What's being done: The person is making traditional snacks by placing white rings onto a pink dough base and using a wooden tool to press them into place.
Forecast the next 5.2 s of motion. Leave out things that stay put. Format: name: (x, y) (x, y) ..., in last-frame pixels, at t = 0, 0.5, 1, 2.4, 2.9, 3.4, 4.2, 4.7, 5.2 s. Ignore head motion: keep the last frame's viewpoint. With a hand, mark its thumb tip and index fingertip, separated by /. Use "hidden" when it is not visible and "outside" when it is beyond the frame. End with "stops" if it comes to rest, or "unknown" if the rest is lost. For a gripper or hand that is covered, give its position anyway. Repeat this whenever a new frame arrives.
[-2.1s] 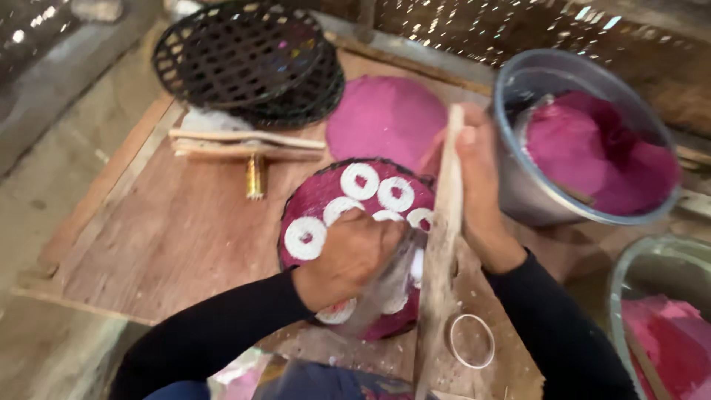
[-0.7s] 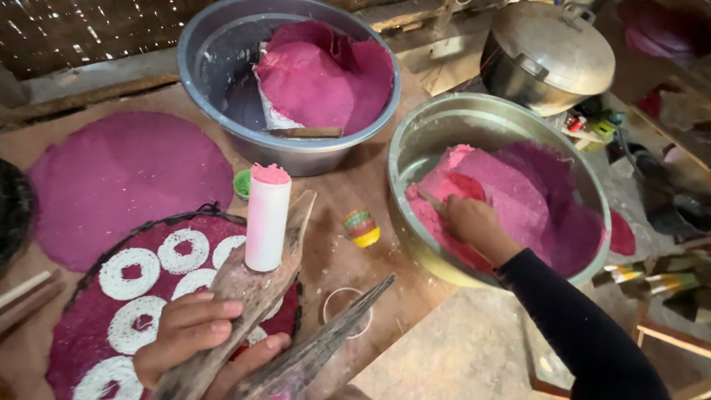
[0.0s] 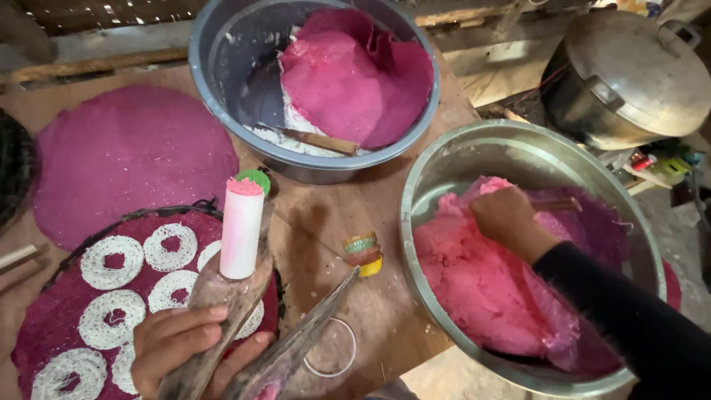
wooden press handle with white plunger: (230, 289) (220, 294) (244, 225) (75, 262) (116, 355) (254, 312) outside (162, 293) (51, 347)
wooden press handle with red barrel: (278, 361) (259, 379) (286, 286) (155, 313) (26, 376) outside outside (122, 348) (40, 389)
wooden-handled spatula for pink dough: (539, 204) (536, 264) (514, 244) (312, 322) hidden hidden hidden hidden hidden
left hand: (279, 350)/(235, 329) (273, 347)/(259, 327) (289, 236)/(257, 220) (133, 247)/(76, 248) (89, 345)/(65, 315) outside outside outside outside
right hand: (484, 210)/(490, 212) (470, 263)/(466, 258) (523, 256)/(507, 246) (310, 321)/(309, 301) (568, 245)/(576, 204) (277, 311)/(238, 316) outside/(197, 368) (205, 332)/(217, 327) (159, 295)/(201, 308)

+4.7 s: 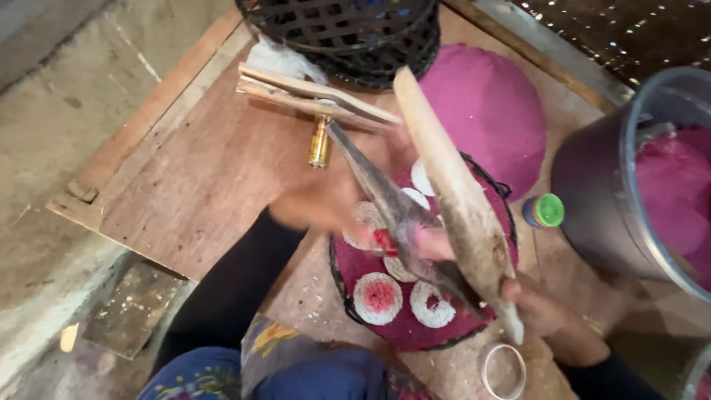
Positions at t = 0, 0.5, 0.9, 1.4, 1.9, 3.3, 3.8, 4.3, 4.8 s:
wooden press handle with white plunger: (469, 222) (413, 196) (395, 203) (413, 202) (447, 246) (645, 321) (529, 280) (462, 272) (448, 268)
wooden press handle with red barrel: (405, 228) (380, 212) (364, 213) (374, 207) (417, 251) (565, 283) (479, 273) (431, 281) (422, 279)
woven tray with magenta liner and white rings: (422, 250) (422, 250) (422, 250) (422, 250) (422, 250) (426, 246) (445, 240) stops
left hand: (387, 233)/(396, 168) (287, 104)/(324, 110) (283, 105)/(304, 117) (287, 95)/(310, 111) (364, 145)/(372, 155) (340, 244)/(331, 232) (425, 158)/(427, 127) (368, 178)/(394, 204) (359, 184)/(373, 206)
right hand: (505, 281)/(460, 273) (463, 221)/(442, 247) (442, 230)/(433, 232) (465, 241)/(447, 232) (486, 278)/(470, 277) (611, 380)/(542, 302) (568, 349)/(511, 311) (509, 289)/(481, 299) (491, 283)/(480, 314)

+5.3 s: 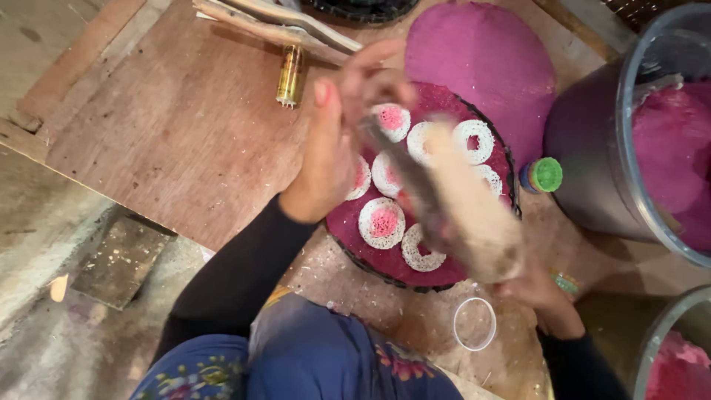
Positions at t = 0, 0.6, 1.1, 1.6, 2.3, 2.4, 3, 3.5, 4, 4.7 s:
wooden press handle with white plunger: (478, 217) (605, 208) (592, 207) (488, 196) (408, 210) (401, 209) (434, 178) (549, 99) (626, 114) (601, 295)
wooden press handle with red barrel: (428, 211) (534, 198) (533, 199) (443, 201) (384, 223) (376, 219) (396, 185) (517, 97) (573, 114) (562, 269)
woven tray with magenta liner and white rings: (420, 187) (418, 192) (413, 193) (408, 175) (408, 175) (408, 175) (408, 175) (403, 178) (410, 168) (397, 186)
left hand: (334, 93)/(392, 84) (343, 225)/(321, 204) (328, 197)/(310, 177) (364, 88)/(395, 51) (306, 118)/(319, 153) (301, 117)/(314, 152) (293, 60)/(357, 104) (316, 211)/(293, 177) (312, 155)/(312, 147) (347, 81)/(347, 86)
right hand: (505, 276)/(479, 241) (549, 292)/(524, 239) (552, 292)/(522, 235) (513, 283)/(472, 261) (454, 237)/(448, 256) (449, 235)/(450, 256) (467, 260)/(464, 205) (527, 150)/(517, 145) (573, 165)/(543, 149) (508, 290)/(495, 265)

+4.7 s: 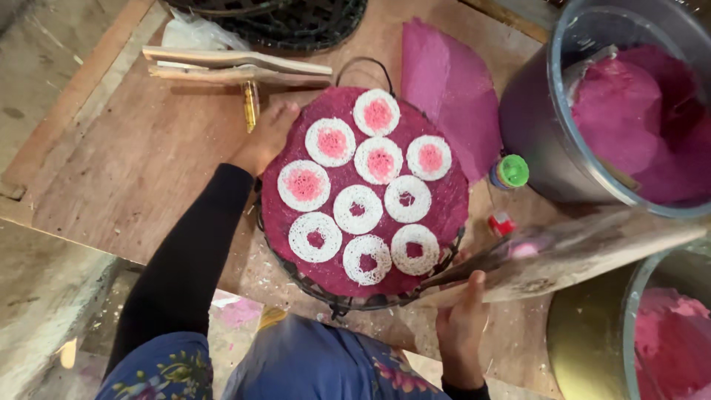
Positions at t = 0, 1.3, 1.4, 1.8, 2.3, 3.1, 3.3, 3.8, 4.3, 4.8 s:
wooden press handle with white plunger: (567, 264) (321, 223) (320, 223) (316, 224) (382, 241) (396, 232) (405, 205) (448, 214) (619, 332) (433, 210)
wooden press handle with red barrel: (528, 247) (305, 242) (302, 239) (301, 241) (365, 257) (367, 239) (371, 219) (400, 246) (327, 231) (407, 314)
left hand: (295, 108)/(298, 113) (198, 162)/(216, 192) (194, 160)/(211, 192) (183, 159)/(202, 193) (277, 162)/(288, 192) (269, 143)/(323, 163) (376, 285)/(399, 231) (391, 214)/(390, 190) (341, 271)/(343, 244) (449, 272)/(467, 250)
right hand: (482, 276)/(468, 256) (373, 227)/(395, 260) (370, 229)/(393, 258) (369, 233)/(389, 249) (442, 254)/(446, 289) (446, 273)/(442, 274) (469, 254)/(452, 258) (482, 97)/(466, 97) (490, 229)/(523, 201) (469, 162)/(488, 151)

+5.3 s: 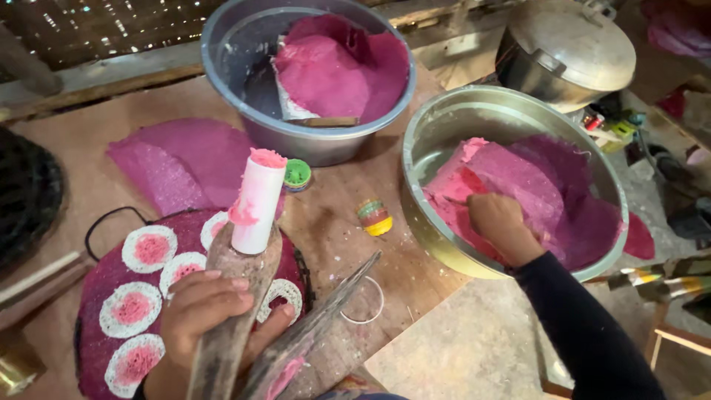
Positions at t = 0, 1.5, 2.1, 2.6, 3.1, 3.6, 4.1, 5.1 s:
wooden press handle with white plunger: (239, 272) (224, 234) (155, 232) (77, 247) (228, 343) (303, 222) (299, 316) (211, 291)
wooden press handle with red barrel: (298, 353) (275, 292) (228, 254) (86, 296) (146, 295) (178, 361) (256, 369) (203, 324)
wooden-handled spatula for pink dough: (489, 217) (338, 258) (341, 264) (512, 204) (419, 317) hidden hidden hidden
left hand: (288, 308)/(238, 300) (268, 252)/(266, 227) (206, 217)/(164, 220) (185, 222)/(151, 220) (184, 268)/(170, 257) (223, 355)/(193, 336) (282, 374)/(257, 346) (28, 325)/(58, 322)
right hand: (476, 213)/(478, 216) (389, 255)/(359, 232) (356, 265)/(348, 242) (508, 215)/(503, 198) (265, 289)/(172, 386) (307, 286)/(293, 246) (312, 377)/(298, 285) (277, 264)/(288, 285)

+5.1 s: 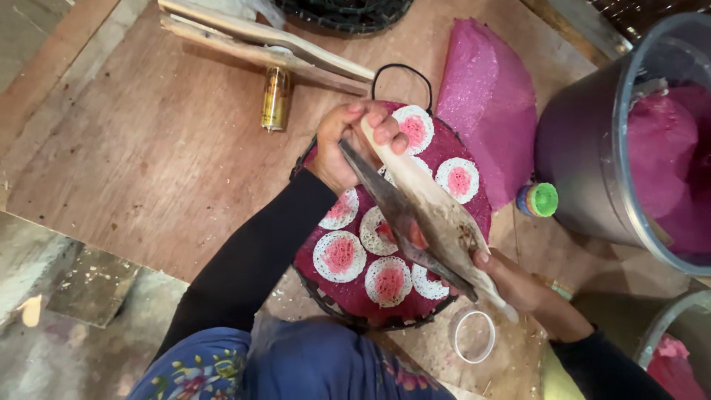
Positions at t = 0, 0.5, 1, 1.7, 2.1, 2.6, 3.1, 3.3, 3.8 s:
wooden press handle with white plunger: (439, 217) (431, 218) (588, 183) (581, 172) (611, 303) (556, 269) (436, 253) (418, 254) (409, 252)
wooden press handle with red barrel: (405, 228) (400, 229) (510, 187) (532, 169) (561, 274) (484, 266) (398, 267) (388, 266) (381, 260)
woven tray with magenta liner and white rings: (391, 217) (391, 217) (391, 217) (390, 222) (405, 207) (399, 204) stops
left hand: (354, 105)/(367, 125) (341, 102)/(348, 127) (378, 110)/(393, 73) (311, 283)/(286, 255) (312, 167)/(323, 139) (447, 169)/(427, 94) (332, 120)/(373, 169) (335, 144)/(350, 174) (329, 138)/(340, 169)
right hand: (483, 251)/(448, 261) (466, 246)/(447, 263) (533, 256)/(523, 216) (542, 221)/(508, 199) (534, 340)/(521, 293) (518, 377)/(481, 306) (476, 308)/(442, 321) (459, 307)/(439, 311) (439, 302)/(444, 318)

